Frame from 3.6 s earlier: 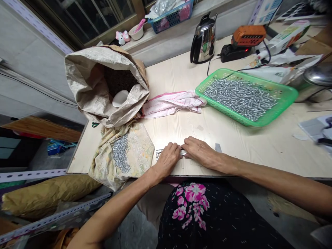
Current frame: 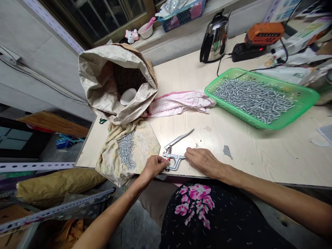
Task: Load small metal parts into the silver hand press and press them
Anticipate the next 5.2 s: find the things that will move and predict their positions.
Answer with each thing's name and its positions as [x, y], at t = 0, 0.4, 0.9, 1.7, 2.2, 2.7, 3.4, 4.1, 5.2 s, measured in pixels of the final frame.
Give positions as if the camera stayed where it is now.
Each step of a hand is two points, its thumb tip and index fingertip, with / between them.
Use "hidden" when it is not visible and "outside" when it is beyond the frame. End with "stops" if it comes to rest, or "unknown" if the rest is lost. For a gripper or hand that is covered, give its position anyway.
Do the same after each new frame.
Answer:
silver hand press: [176, 156] [176, 157] [176, 156] [185, 153] [173, 158] [171, 165] [173, 161] [175, 159] [175, 157]
left hand: [169, 162]/[166, 168] [171, 162]/[167, 168] [176, 161]/[174, 157] [188, 157]/[187, 153] [207, 181]/[203, 163] [209, 186]/[200, 172] [133, 146]/[135, 150] [167, 161]/[167, 164] [171, 161]/[168, 159]
right hand: [188, 157]/[189, 161] [190, 162]/[183, 138] [188, 158]/[182, 143] [192, 155]/[193, 152] [190, 136]/[193, 137] [164, 163]/[164, 166] [208, 135]/[202, 131] [188, 160]/[188, 164] [186, 159]/[180, 144]

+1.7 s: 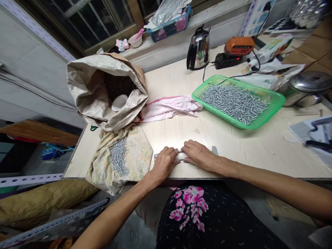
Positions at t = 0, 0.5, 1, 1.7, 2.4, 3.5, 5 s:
silver hand press: [176, 156] [165, 161] [164, 169] [164, 164] [167, 162] [167, 161] [165, 157]
left hand: [179, 160]/[178, 155] [197, 182]/[194, 165] [200, 186]/[191, 174] [125, 152]/[128, 156] [159, 165]/[160, 168] [163, 165]/[161, 163] [189, 176]/[188, 161]
right hand: [183, 157]/[184, 154] [181, 139]/[183, 140] [156, 167]/[157, 170] [195, 138]/[189, 134] [179, 162]/[180, 166] [178, 162]/[171, 147] [171, 144]/[172, 144]

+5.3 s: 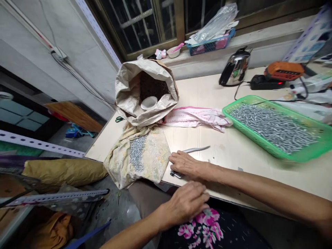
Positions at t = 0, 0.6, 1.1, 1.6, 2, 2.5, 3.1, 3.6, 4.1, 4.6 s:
silver hand press: [181, 167] [184, 166] [182, 166] [182, 166] [182, 165] [182, 166] [182, 166] [181, 166] [181, 165] [189, 162]
small metal pin: hidden hidden hidden hidden hidden [171, 163] [175, 170] [175, 170] [174, 170] hidden
left hand: [206, 204]/[206, 194] [143, 145]/[143, 148] [146, 145]/[148, 146] [154, 151]/[154, 152] [154, 153]/[155, 155] [171, 163]/[168, 164] [177, 168]/[172, 171] [178, 169]/[171, 173] [175, 169]/[170, 173] [195, 171]/[198, 156]

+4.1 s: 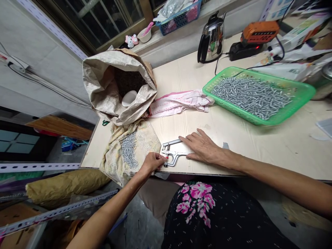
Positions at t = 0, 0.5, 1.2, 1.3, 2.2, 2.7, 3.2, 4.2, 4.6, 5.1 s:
silver hand press: [174, 154] [181, 149] [170, 149] [172, 155] [174, 161] [177, 157] [176, 157] [175, 157] stops
left hand: [167, 159]/[163, 164] [186, 157]/[186, 141] [188, 156]/[188, 145] [192, 163]/[192, 149] [207, 180]/[199, 160] [133, 147]/[135, 147] [133, 140]/[136, 140] [163, 160]/[163, 159] [161, 160]/[163, 160] [165, 160]/[164, 162]
right hand: [187, 155]/[180, 139] [191, 157]/[188, 143] [191, 151]/[190, 142] [191, 145]/[191, 141] [160, 153]/[161, 154] [224, 110]/[226, 93] [186, 161]/[186, 161] [186, 157]/[187, 162] [186, 156]/[187, 161] [187, 158]/[187, 164]

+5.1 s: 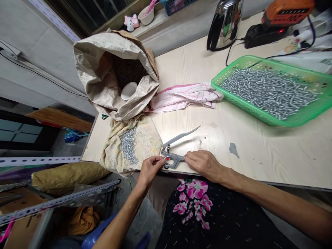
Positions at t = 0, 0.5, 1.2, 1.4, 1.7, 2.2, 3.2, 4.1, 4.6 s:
silver hand press: [175, 158] [176, 157] [176, 157] [175, 157] [175, 157] [175, 156] [176, 151] [175, 158] [177, 156]
left hand: [166, 159]/[165, 160] [169, 162]/[165, 165] [168, 162]/[165, 167] [169, 163]/[165, 167] [170, 163]/[165, 167] [169, 160]/[166, 163] [191, 155]/[190, 145] [209, 177]/[205, 163] [202, 166]/[207, 163]
right hand: [189, 158]/[189, 164] [188, 157]/[189, 163] [193, 164]/[185, 136] [193, 162]/[186, 138] [193, 159]/[186, 139] [193, 157]/[185, 143] [194, 154]/[191, 142] [172, 160]/[168, 157] [174, 153]/[168, 147]

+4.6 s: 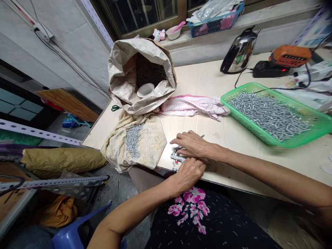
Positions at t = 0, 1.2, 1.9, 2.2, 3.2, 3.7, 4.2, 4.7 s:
silver hand press: [178, 158] [180, 148] [180, 147] [180, 149] [182, 150] [182, 150] [182, 149] [186, 144]
small metal pin: hidden hidden hidden [165, 148] [173, 154] [173, 155] [173, 154] hidden
left hand: [202, 170]/[207, 168] [149, 139]/[151, 139] [141, 137]/[140, 140] [161, 146]/[162, 148] [173, 152]/[172, 156] [173, 153]/[172, 158] [175, 152]/[172, 154] [194, 152]/[197, 138]

